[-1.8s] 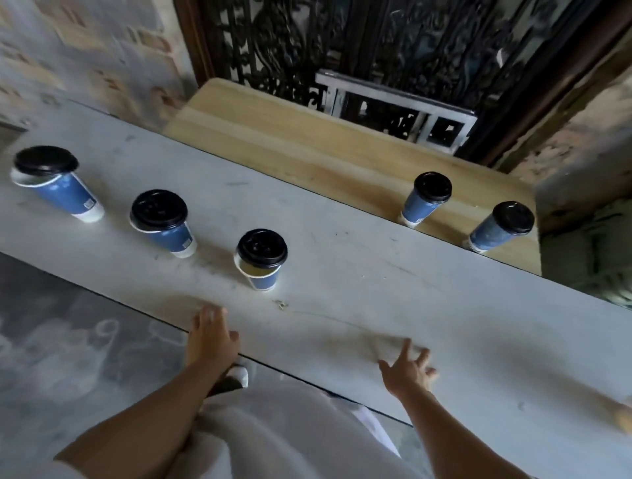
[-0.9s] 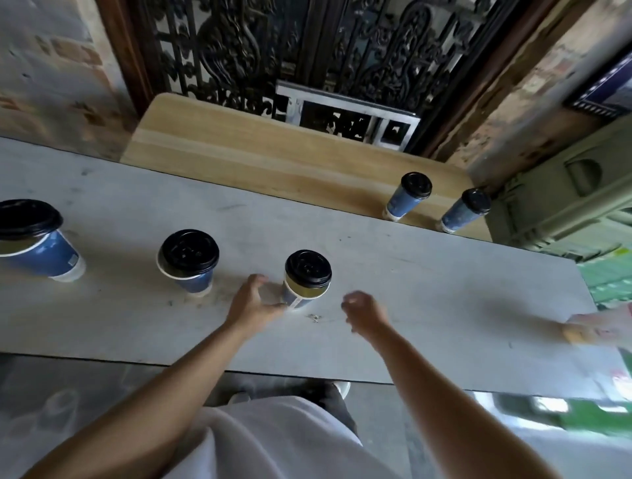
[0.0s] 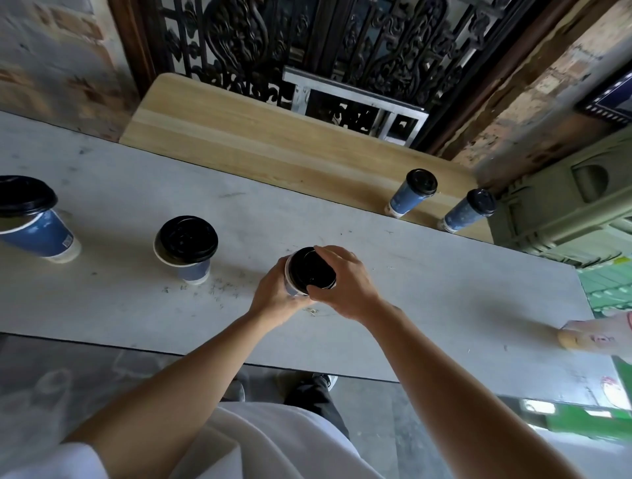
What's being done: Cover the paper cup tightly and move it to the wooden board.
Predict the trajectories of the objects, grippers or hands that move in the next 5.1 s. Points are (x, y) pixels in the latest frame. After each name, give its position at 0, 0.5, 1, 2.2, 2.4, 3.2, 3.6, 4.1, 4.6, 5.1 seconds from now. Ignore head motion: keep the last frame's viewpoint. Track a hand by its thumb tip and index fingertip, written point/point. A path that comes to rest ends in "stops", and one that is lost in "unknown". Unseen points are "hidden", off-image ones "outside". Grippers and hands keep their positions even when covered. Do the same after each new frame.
blue paper cup with black lid: (308, 273) (306, 275) (307, 280) (302, 278) (303, 279) (301, 279) (306, 286) (306, 286) (309, 292) (304, 293)
left hand: (320, 297)/(305, 257) (321, 302)/(304, 262) (287, 295)/(294, 270) (282, 259)/(287, 262) (282, 262)/(288, 264) (276, 262)/(288, 265) (281, 267)/(284, 280) (281, 267)/(294, 269) (281, 274)/(290, 283) (282, 272)/(284, 280)
right hand: (310, 288)/(315, 248) (307, 291)/(309, 256) (303, 299)/(322, 245) (331, 273)/(313, 271) (330, 276)/(312, 273) (326, 278)/(311, 271) (334, 282)/(318, 274) (333, 282)/(318, 277) (337, 288)/(318, 282) (333, 283)/(316, 280)

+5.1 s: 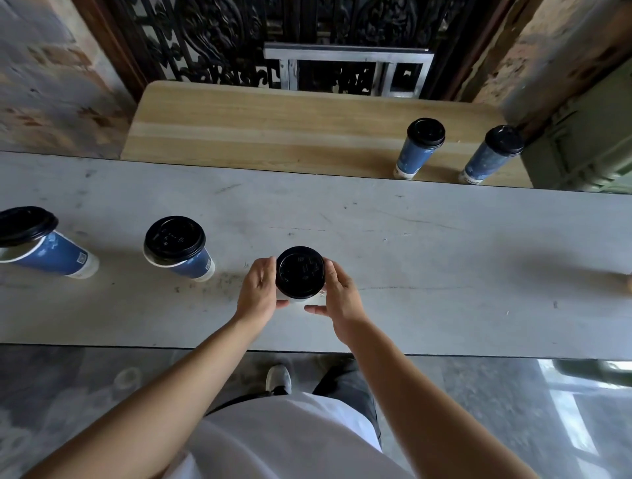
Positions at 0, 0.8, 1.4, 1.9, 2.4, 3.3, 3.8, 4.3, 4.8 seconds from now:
blue paper cup with black lid: (300, 275) (300, 278) (297, 275) (299, 278) (317, 266) (320, 260) (320, 260) (314, 257) (316, 254)
left hand: (272, 257)/(278, 265) (268, 258)/(276, 273) (272, 254)/(283, 252) (271, 275)/(280, 271) (289, 245)/(296, 258) (293, 243)/(303, 251) (292, 247)/(303, 256) (285, 261)/(298, 257) (279, 252)/(292, 249)
right hand: (328, 261)/(311, 259) (328, 263)/(307, 266) (322, 261)/(307, 264) (326, 271)/(308, 268) (341, 250)/(324, 252) (340, 239)/(322, 244) (339, 239)/(322, 245) (338, 245)/(320, 245) (323, 261)/(316, 233)

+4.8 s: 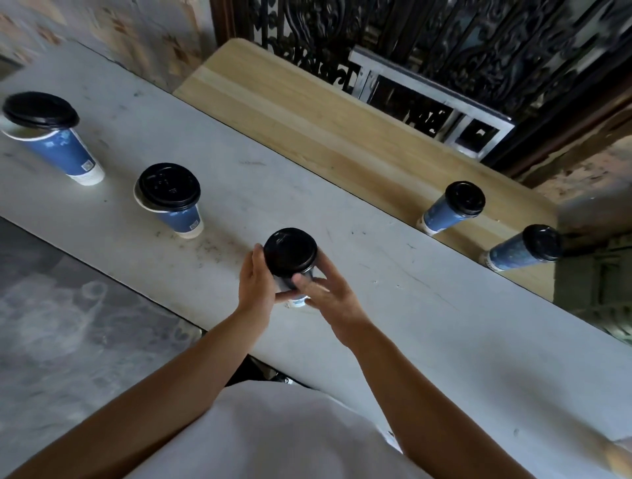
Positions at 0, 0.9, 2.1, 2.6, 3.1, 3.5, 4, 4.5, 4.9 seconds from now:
blue paper cup with black lid: (292, 265) (364, 151) (349, 176) (355, 178) (354, 190) (347, 174) (339, 137) (346, 150) (343, 151)
left hand: (260, 246)/(275, 249) (277, 298)/(238, 275) (275, 291)/(235, 271) (270, 288)/(234, 271) (274, 260)/(234, 265) (272, 258)/(233, 258) (275, 261)/(234, 260) stops
right hand: (292, 275)/(302, 245) (361, 185)/(329, 161) (349, 212)/(318, 184) (356, 210)/(326, 185) (352, 218)/(341, 192) (325, 177)/(348, 164) (328, 137)/(360, 135) (337, 156)/(368, 157) (329, 167)/(363, 162)

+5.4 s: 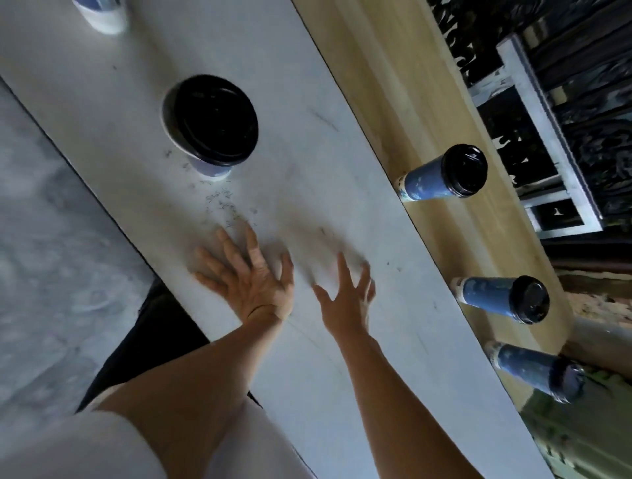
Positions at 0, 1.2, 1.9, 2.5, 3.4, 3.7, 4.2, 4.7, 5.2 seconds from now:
blue paper cup with black lid: (210, 126) (210, 126) (220, 123) (208, 122) (214, 132) (222, 133) (222, 137) (220, 132) (219, 142)
left hand: (287, 253)/(247, 228) (134, 143)/(161, 137) (182, 154)/(242, 103) (179, 159)/(228, 111) (208, 73)/(225, 94) (215, 75)/(237, 99) (221, 76)/(213, 101) (215, 78)/(232, 107) (217, 83)/(230, 112)
right hand: (318, 285)/(343, 252) (203, 257)/(238, 228) (210, 121)/(261, 91) (183, 131)/(231, 96) (243, 164)/(236, 145) (246, 152)/(242, 141) (231, 157)/(242, 137) (219, 159)/(241, 142) (235, 160)/(256, 156)

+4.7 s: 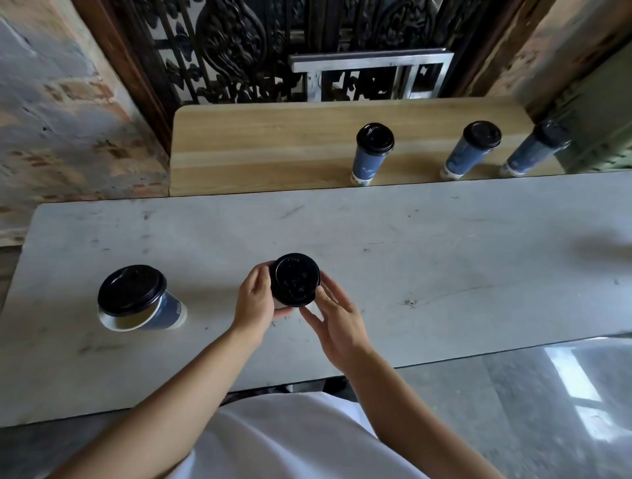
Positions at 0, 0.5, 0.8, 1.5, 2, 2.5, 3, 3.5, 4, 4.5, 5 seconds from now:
blue paper cup with black lid: (294, 281) (295, 285) (298, 290) (296, 288) (294, 298) (300, 287) (301, 287) (310, 287) (303, 293) (346, 263) (364, 220)
left hand: (265, 267)/(283, 266) (268, 267)/(283, 269) (274, 273)/(288, 276) (271, 277)/(287, 268) (271, 276)/(278, 283) (271, 276)/(283, 272) (274, 273)/(288, 263) (279, 272)/(289, 279) (270, 273)/(293, 272) (307, 247)/(329, 259) (298, 311)/(261, 320)
right hand: (313, 288)/(310, 271) (315, 281)/(313, 267) (323, 274)/(307, 270) (324, 288)/(311, 279) (323, 282)/(306, 281) (324, 284)/(308, 278) (328, 278)/(308, 276) (341, 276)/(320, 274) (342, 273)/(316, 270) (346, 243)/(342, 240) (368, 242)/(338, 209)

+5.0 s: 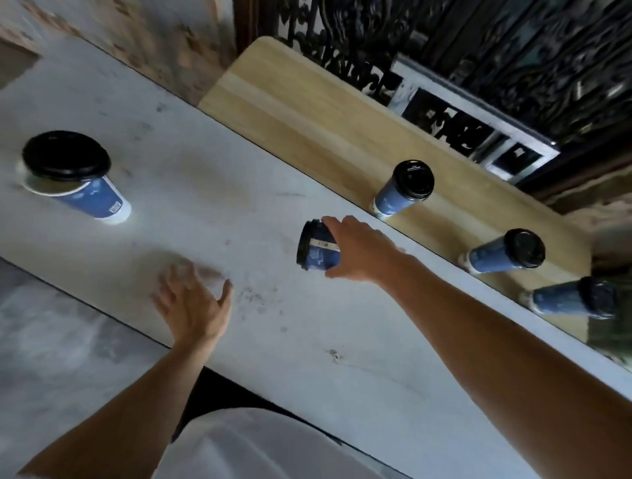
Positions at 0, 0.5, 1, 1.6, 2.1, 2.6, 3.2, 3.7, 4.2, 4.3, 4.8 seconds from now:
blue paper cup with black lid: (346, 248) (384, 189) (382, 152) (390, 151) (380, 150) (379, 161) (313, 158) (319, 135) (325, 145) stops
left hand: (227, 287)/(188, 271) (233, 293)/(194, 273) (231, 290)/(195, 273) (230, 288)/(193, 271) (230, 288)/(193, 270) (230, 287)/(194, 272) (230, 287)/(192, 271) (231, 286)/(193, 272) (232, 288)/(194, 272) (231, 287)/(192, 271) (204, 312)/(192, 277)
right hand: (327, 271)/(325, 220) (370, 204)/(347, 187) (370, 193)/(343, 157) (382, 194)/(357, 159) (376, 184)/(355, 152) (385, 187)/(360, 170) (292, 179)/(302, 144) (297, 148)/(331, 128) (299, 155)/(332, 147) (301, 164)/(330, 158) (246, 284)/(271, 256)

